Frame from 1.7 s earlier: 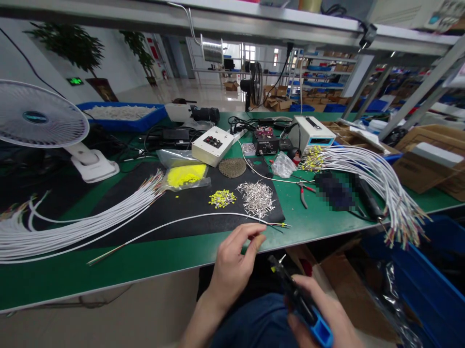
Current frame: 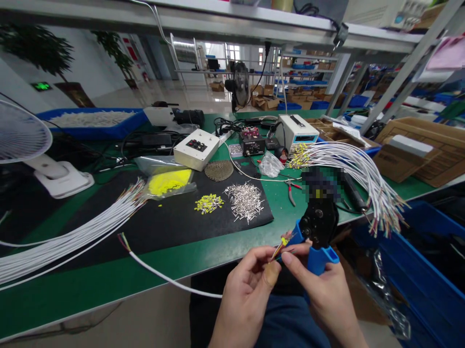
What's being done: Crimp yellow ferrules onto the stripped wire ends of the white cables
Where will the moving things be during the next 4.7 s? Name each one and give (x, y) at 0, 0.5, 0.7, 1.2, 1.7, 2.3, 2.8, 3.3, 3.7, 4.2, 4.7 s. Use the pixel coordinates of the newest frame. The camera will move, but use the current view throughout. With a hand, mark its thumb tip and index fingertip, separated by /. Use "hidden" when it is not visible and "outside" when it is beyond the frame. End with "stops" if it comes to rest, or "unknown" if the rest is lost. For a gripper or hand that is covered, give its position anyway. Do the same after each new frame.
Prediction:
blue-handled crimping tool: (318, 235) (315, 235) (315, 234) (312, 232) (281, 267) (281, 263) (286, 262) (294, 229) (292, 235) (272, 273) (271, 277)
single white multi-core cable: (196, 292) (203, 316) (207, 322) (201, 328) (184, 337) (174, 342) outside (185, 334) (179, 341) outside outside
yellow ferrule: (318, 193) (316, 193) (316, 193) (312, 191) (267, 223) (268, 220) (274, 221) (294, 182) (291, 191) (256, 229) (254, 233)
left hand: (279, 262)/(280, 254) (279, 261)/(283, 255) (277, 261)/(279, 263) (274, 260)/(274, 262) (244, 244)/(244, 240) (212, 241)/(233, 233) (226, 247)/(232, 245) (254, 272)/(257, 276) (245, 263)/(246, 261) (236, 246)/(235, 242) (234, 248)/(233, 249)
right hand: (286, 255)/(284, 254) (285, 258)/(282, 256) (285, 258)/(284, 257) (285, 256)/(284, 259) (283, 301)/(266, 277) (277, 304)/(263, 284) (272, 298)/(270, 304) (263, 263)/(263, 259) (272, 261)/(268, 267) (260, 301)/(263, 282) (258, 306)/(265, 285)

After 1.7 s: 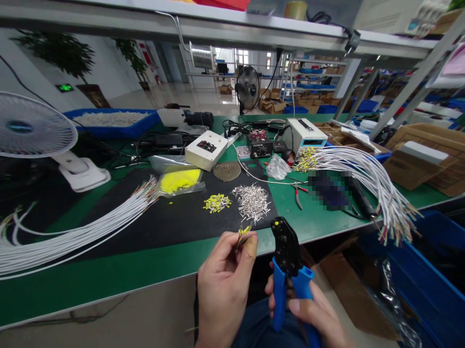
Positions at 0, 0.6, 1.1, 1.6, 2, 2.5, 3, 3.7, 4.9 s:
blue-handled crimping tool: (289, 268) (290, 263) (295, 263) (305, 230) (303, 236) (281, 272) (280, 276) (279, 281) (277, 284)
single white multi-core cable: (196, 329) (187, 333) (186, 338) (198, 325) (192, 332) (181, 342) (183, 339) (181, 341) (217, 283)
yellow ferrule: (276, 223) (277, 221) (283, 222) (306, 184) (302, 193) (266, 228) (264, 232) (262, 240) hidden
left hand: (256, 242)/(255, 238) (225, 237)/(245, 231) (239, 243)/(243, 242) (265, 270)/(267, 274) (257, 261)/(257, 259) (249, 243)/(247, 239) (247, 245)/(246, 246) (248, 249)/(247, 246) (246, 269)/(247, 270)
right hand: (292, 301)/(274, 277) (286, 304)/(271, 284) (281, 297)/(278, 303) (274, 261)/(274, 258) (283, 260)/(278, 267) (271, 299)/(272, 281) (269, 303)/(274, 284) (268, 304)/(270, 266) (294, 309)/(282, 258)

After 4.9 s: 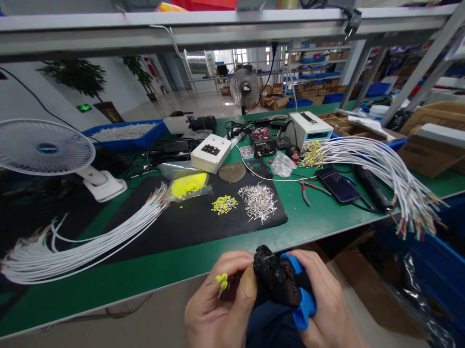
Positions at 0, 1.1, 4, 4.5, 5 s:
blue-handled crimping tool: (285, 283) (298, 293) hidden hidden (320, 262)
single white multi-core cable: (227, 283) (204, 337) (177, 244) stops
left hand: (251, 270)/(251, 271) (276, 286)/(282, 286) (218, 214)/(219, 216) (217, 233)/(221, 221) (252, 266)/(256, 255)
right hand: (304, 309)/(288, 258) (276, 297)/(277, 292) unknown

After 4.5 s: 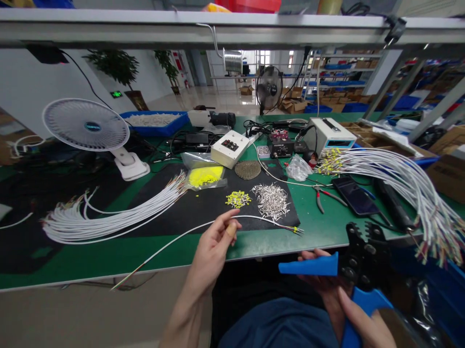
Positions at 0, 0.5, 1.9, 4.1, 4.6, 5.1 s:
blue-handled crimping tool: hidden (337, 268) (339, 265) hidden (313, 303) (307, 290)
yellow ferrule: hidden (276, 264) (306, 291) (300, 252) (288, 265) (297, 251)
left hand: (235, 223)/(238, 213) (270, 259)/(273, 249) (294, 297)/(311, 292) (295, 254)/(297, 250) (288, 258)/(289, 250) (281, 263)/(283, 252)

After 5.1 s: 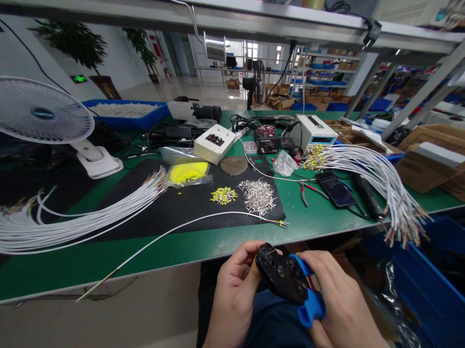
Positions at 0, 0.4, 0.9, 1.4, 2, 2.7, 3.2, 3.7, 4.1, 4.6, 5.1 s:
blue-handled crimping tool: (291, 280) (301, 274) (308, 260) (319, 248) (318, 249) (315, 263) (315, 266) (337, 250) (326, 235) (323, 235) (328, 235)
single white multi-core cable: (179, 226) (179, 226) (179, 226) (205, 216) (201, 216) (193, 221) (187, 223) (203, 257) (209, 261) (210, 268) (218, 267)
yellow ferrule: (281, 244) (288, 234) (295, 224) hidden hidden hidden hidden (326, 214) (323, 195) (325, 196) (327, 196)
left hand: (265, 257)/(267, 246) (266, 236)/(266, 232) (266, 225)/(266, 215) (268, 220)/(269, 214) (268, 220)/(269, 216) (274, 225)/(280, 222) (272, 222)/(276, 218) (287, 239)/(287, 242) (296, 250)/(295, 255) (292, 251)/(292, 253) (298, 258)/(293, 253)
right hand: (317, 311)/(297, 259) (314, 305)/(304, 260) (316, 281)/(298, 279) (319, 249)/(323, 263) (319, 251)/(322, 266) (341, 283)/(331, 270) (343, 287)/(334, 274) (319, 261)/(319, 269) (300, 253)/(298, 252) (298, 250)/(297, 255) (301, 251)/(303, 255)

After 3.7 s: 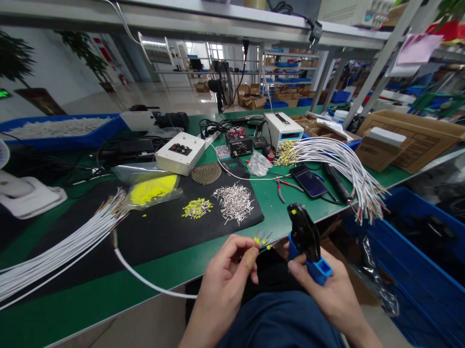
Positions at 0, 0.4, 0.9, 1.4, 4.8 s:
blue-handled crimping tool: (307, 246) (294, 234) (292, 235) (297, 234) hidden
single white multi-core cable: (163, 291) (167, 296) (166, 305) (183, 299) hidden
yellow ferrule: (294, 212) (287, 194) (289, 194) (292, 194) hidden
left hand: (256, 248)/(258, 250) (264, 258)/(266, 262) (262, 259)/(264, 260) (269, 266)/(267, 259) (198, 302)/(207, 291)
right hand: (290, 262)/(292, 270) (270, 260)/(271, 257) (269, 257)/(270, 261) (272, 257)/(275, 260) unknown

